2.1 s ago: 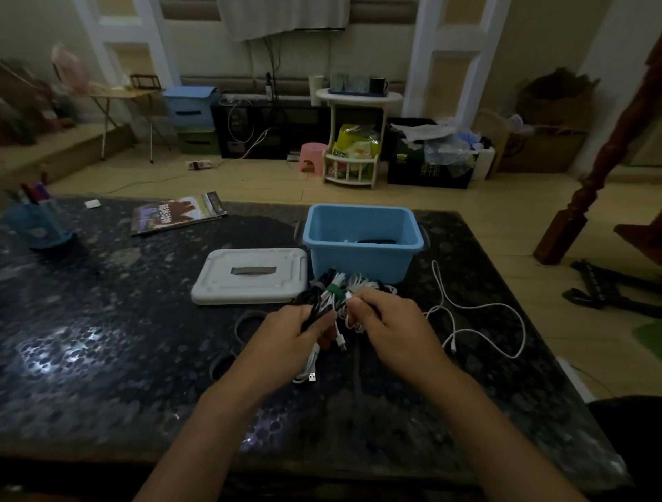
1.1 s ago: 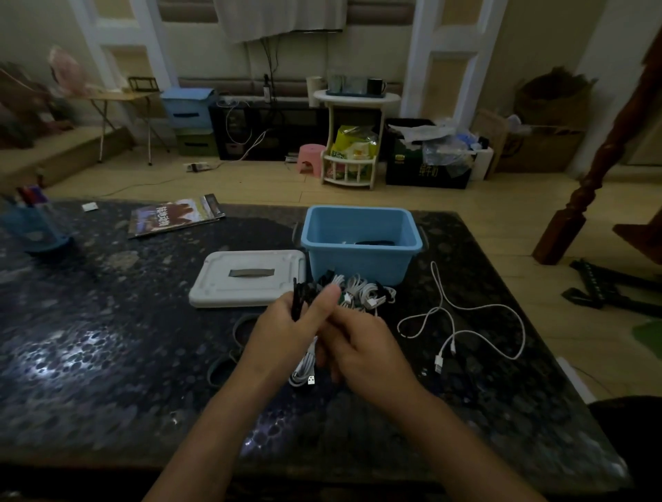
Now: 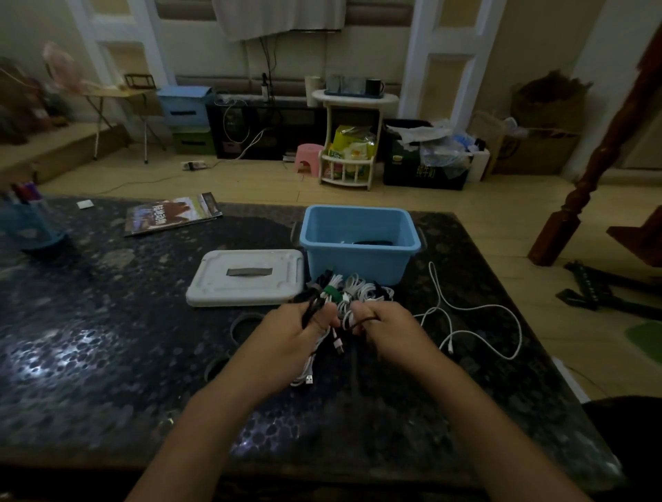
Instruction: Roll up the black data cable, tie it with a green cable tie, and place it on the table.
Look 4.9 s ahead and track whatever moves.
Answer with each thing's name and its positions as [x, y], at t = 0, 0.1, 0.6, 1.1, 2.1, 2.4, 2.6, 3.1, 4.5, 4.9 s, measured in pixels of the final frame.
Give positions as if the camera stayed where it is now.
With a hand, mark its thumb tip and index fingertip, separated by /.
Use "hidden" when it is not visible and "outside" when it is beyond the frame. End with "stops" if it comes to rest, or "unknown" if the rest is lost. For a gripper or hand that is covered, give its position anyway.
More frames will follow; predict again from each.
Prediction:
black data cable: [312, 312] [312, 316] [294, 306] [290, 296] [273, 282] [280, 285] [278, 289] [318, 308] [289, 289] [268, 278]
left hand: [333, 299]/[338, 328] [334, 306]/[322, 340] [310, 295]/[307, 323] [308, 279]/[303, 316] [292, 263]/[301, 302] [303, 269]/[312, 306] [298, 278]/[310, 314] [332, 300]/[325, 333] [308, 271]/[315, 304] [284, 256]/[306, 298]
right hand: [350, 303]/[361, 337] [339, 302]/[353, 335] [345, 295]/[336, 316] [352, 285]/[352, 306] [279, 365]/[281, 367] [284, 364]/[294, 371] [332, 344]/[334, 358] [337, 295]/[350, 310] [296, 323]/[294, 338] [285, 376]/[286, 395]

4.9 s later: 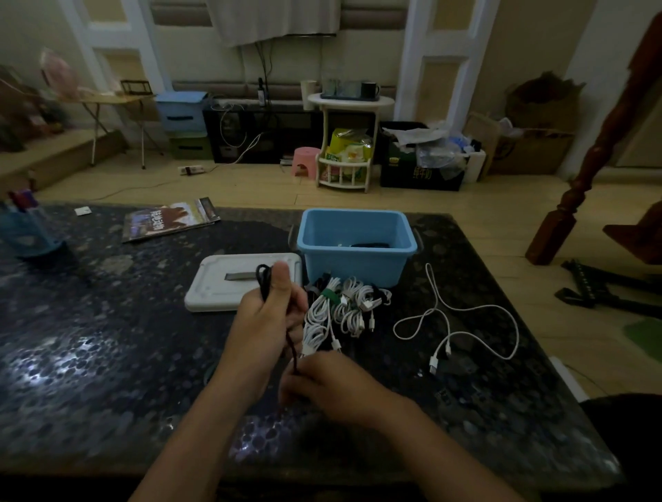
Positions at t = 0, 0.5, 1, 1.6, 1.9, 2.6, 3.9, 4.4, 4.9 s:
black data cable: [265, 283] [294, 303] [318, 323] [319, 326] [317, 329] [305, 329] [141, 332] [259, 318] [347, 318]
green cable tie: [217, 375] [217, 375] [217, 375] [217, 375] [217, 375] hidden [189, 347] [265, 307] [331, 313]
left hand: [280, 260]/[303, 302] [316, 288]/[328, 325] [346, 323]/[335, 332] [337, 344]/[328, 341] [329, 343]/[323, 347] [324, 339]/[312, 361] [153, 330]/[145, 358] [272, 317]/[282, 326] [357, 344]/[354, 349]
right hand: [283, 379]/[284, 399] [313, 369]/[312, 367] [333, 325]/[317, 324] [329, 304]/[326, 317] [326, 302]/[325, 321] [309, 317]/[292, 320] [201, 363]/[192, 354] [281, 322]/[273, 322] [338, 317]/[343, 340]

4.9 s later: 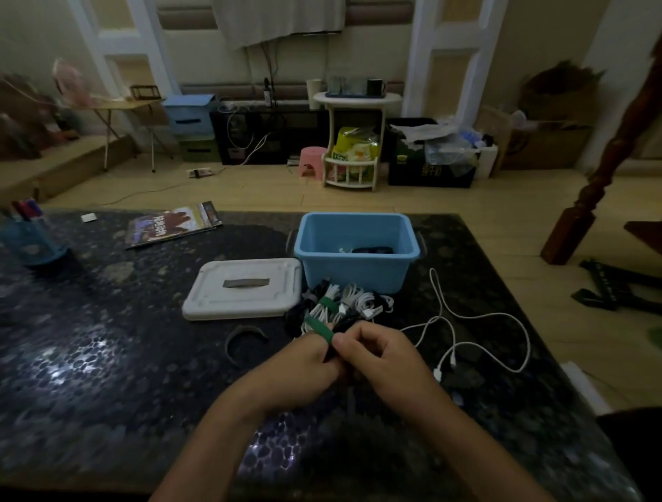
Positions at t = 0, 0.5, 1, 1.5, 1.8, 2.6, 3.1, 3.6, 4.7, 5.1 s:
black data cable: [339, 333] [347, 312] [359, 332] [376, 354] [380, 358] [366, 366] [357, 379] [358, 356] [354, 349] [356, 350]
green cable tie: [321, 329] [337, 330] [343, 341] [360, 356] [366, 363] [369, 340] [371, 348] [348, 342] [361, 356] [342, 349]
left hand: [349, 362]/[347, 365] [335, 305]/[336, 326] [352, 322]/[345, 339] [367, 337]/[360, 345] [373, 349]/[365, 357] [372, 349]/[362, 357] [380, 363]/[373, 357] [358, 344]/[356, 345] [345, 343]/[346, 362] [348, 325]/[336, 343]
right hand: [328, 334]/[334, 358] [342, 333]/[349, 357] [348, 356]/[346, 360] [366, 321]/[354, 327] [361, 327]/[361, 310] [362, 317]/[361, 322] [356, 321]/[356, 320] [345, 378]/[354, 334] [339, 359]/[369, 341] [332, 370]/[342, 336]

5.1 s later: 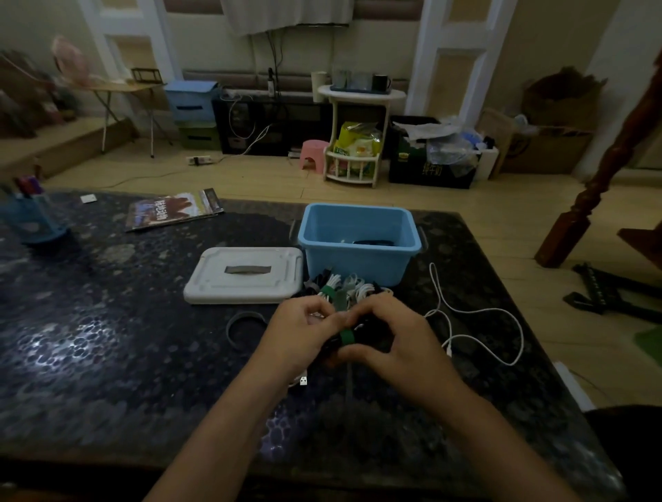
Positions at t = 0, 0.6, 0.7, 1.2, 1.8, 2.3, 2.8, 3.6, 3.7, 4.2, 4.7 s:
black data cable: [360, 334] [360, 326] [362, 323] [353, 324] [353, 326] [343, 327] [347, 339] [350, 356] [347, 344] [345, 359] hidden
green cable tie: [346, 333] [353, 313] [355, 307] [338, 315] [339, 317] [350, 314] [346, 331] [339, 348] [339, 350] [335, 358] hidden
white data cable: [469, 321] [469, 321] [469, 321] [469, 321] [469, 321] [469, 321] [469, 321] [469, 321] [469, 321] [462, 324] [439, 316]
left hand: [352, 311]/[340, 327] [352, 314]/[349, 320] [351, 313]/[349, 318] [334, 306]/[337, 309] [337, 304]/[340, 307] [343, 316]/[348, 313] [353, 343]/[340, 330] [350, 353]/[353, 346] [347, 341]/[332, 344] [329, 394]/[330, 361] [364, 329]/[361, 329]
right hand: [336, 352]/[347, 320] [340, 339]/[354, 328] [343, 334]/[356, 332] [328, 345]/[342, 307] [334, 334]/[346, 312] [339, 323]/[346, 350] [354, 324]/[350, 350] [345, 323]/[349, 363] [356, 316]/[360, 349] [460, 346]/[457, 335] [422, 319]/[418, 315]

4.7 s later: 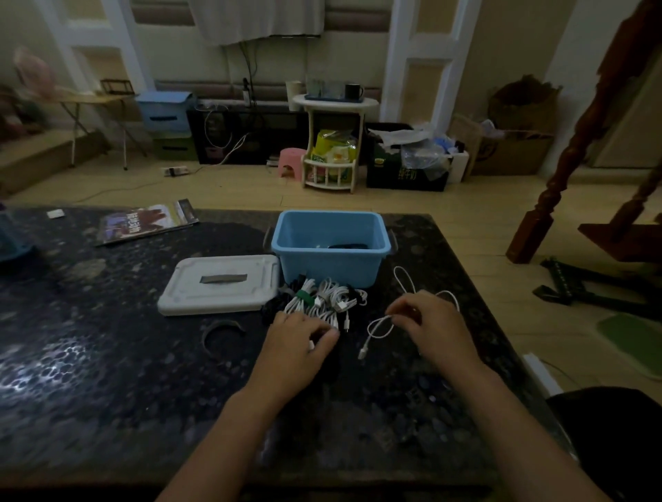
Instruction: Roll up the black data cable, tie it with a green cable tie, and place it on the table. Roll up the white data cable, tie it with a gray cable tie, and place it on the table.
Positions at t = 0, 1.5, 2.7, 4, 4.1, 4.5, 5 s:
white data cable: [401, 312] [253, 322] [277, 313] [248, 332] [247, 337] [230, 346] [250, 325]
left hand: [335, 330]/[334, 330] [220, 274]/[249, 302] [287, 312]/[282, 330] [260, 287]/[277, 325] [257, 284]/[271, 316] [239, 270]/[247, 305] [279, 300]/[285, 326]
right hand: [391, 317]/[386, 313] [290, 338]/[299, 351] [289, 319]/[290, 321] [270, 345]/[280, 358] [269, 349]/[282, 364] [263, 372]/[276, 381] [275, 335]/[274, 344]

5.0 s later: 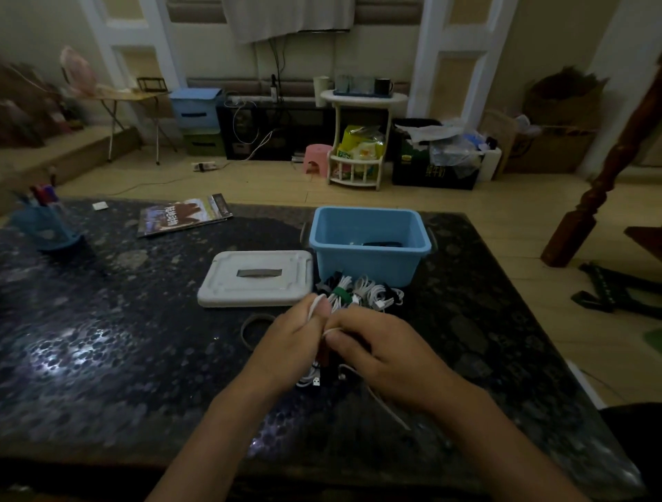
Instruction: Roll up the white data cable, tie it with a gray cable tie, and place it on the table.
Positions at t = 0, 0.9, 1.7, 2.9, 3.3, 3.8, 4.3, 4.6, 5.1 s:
white data cable: [322, 323] [330, 311] [307, 332] [331, 326] [319, 322] [341, 318] [289, 308] [279, 312] [275, 321]
left hand: [327, 297]/[334, 323] [340, 294]/[344, 338] [304, 272]/[319, 308] [330, 322]/[324, 329] [299, 305]/[318, 305] [349, 312]/[346, 340] [286, 279]/[323, 293] [281, 288]/[314, 299] [280, 292]/[279, 295]
right hand: [327, 332]/[325, 342] [344, 303]/[356, 320] [331, 364]/[327, 371] [352, 329]/[347, 322] [368, 317]/[349, 315] [374, 282]/[368, 289] [324, 362]/[319, 362] [331, 345]/[330, 363] [316, 379]/[322, 393]

